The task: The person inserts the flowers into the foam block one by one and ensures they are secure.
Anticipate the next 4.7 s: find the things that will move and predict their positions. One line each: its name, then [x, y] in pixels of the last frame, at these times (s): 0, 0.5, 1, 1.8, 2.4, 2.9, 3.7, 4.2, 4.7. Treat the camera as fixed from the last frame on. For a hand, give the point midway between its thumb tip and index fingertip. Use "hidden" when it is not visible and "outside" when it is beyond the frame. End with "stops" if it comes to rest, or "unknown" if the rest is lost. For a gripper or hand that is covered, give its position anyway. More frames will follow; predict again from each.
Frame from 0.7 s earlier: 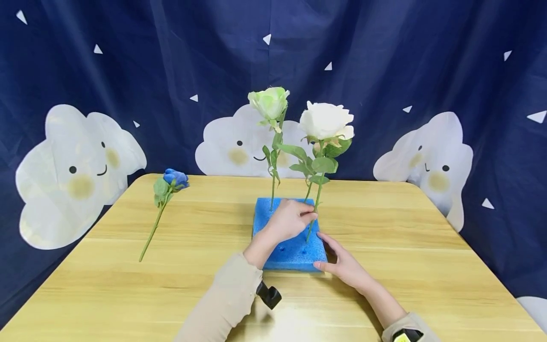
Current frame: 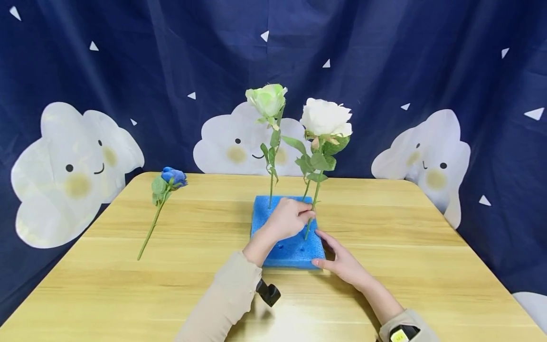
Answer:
blue rose: [161, 206] [161, 206] [161, 206] [161, 206] [161, 206] [161, 206] [161, 206] [163, 207] [168, 192]
left hand: [313, 217] [313, 218] [312, 219] [307, 212] [236, 197] [169, 185] [153, 212] [159, 223] [172, 204]

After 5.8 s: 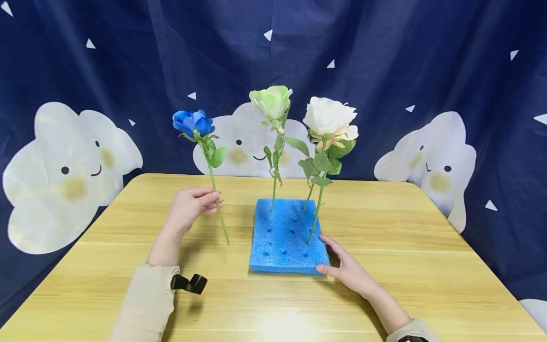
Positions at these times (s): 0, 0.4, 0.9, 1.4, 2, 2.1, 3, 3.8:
blue rose: [210, 170] [228, 167] [256, 173] [271, 179] [276, 183] [276, 183] [273, 189] [277, 189]
left hand: [217, 195] [234, 195] [259, 206] [272, 210] [275, 213] [275, 214] [272, 220] [274, 223]

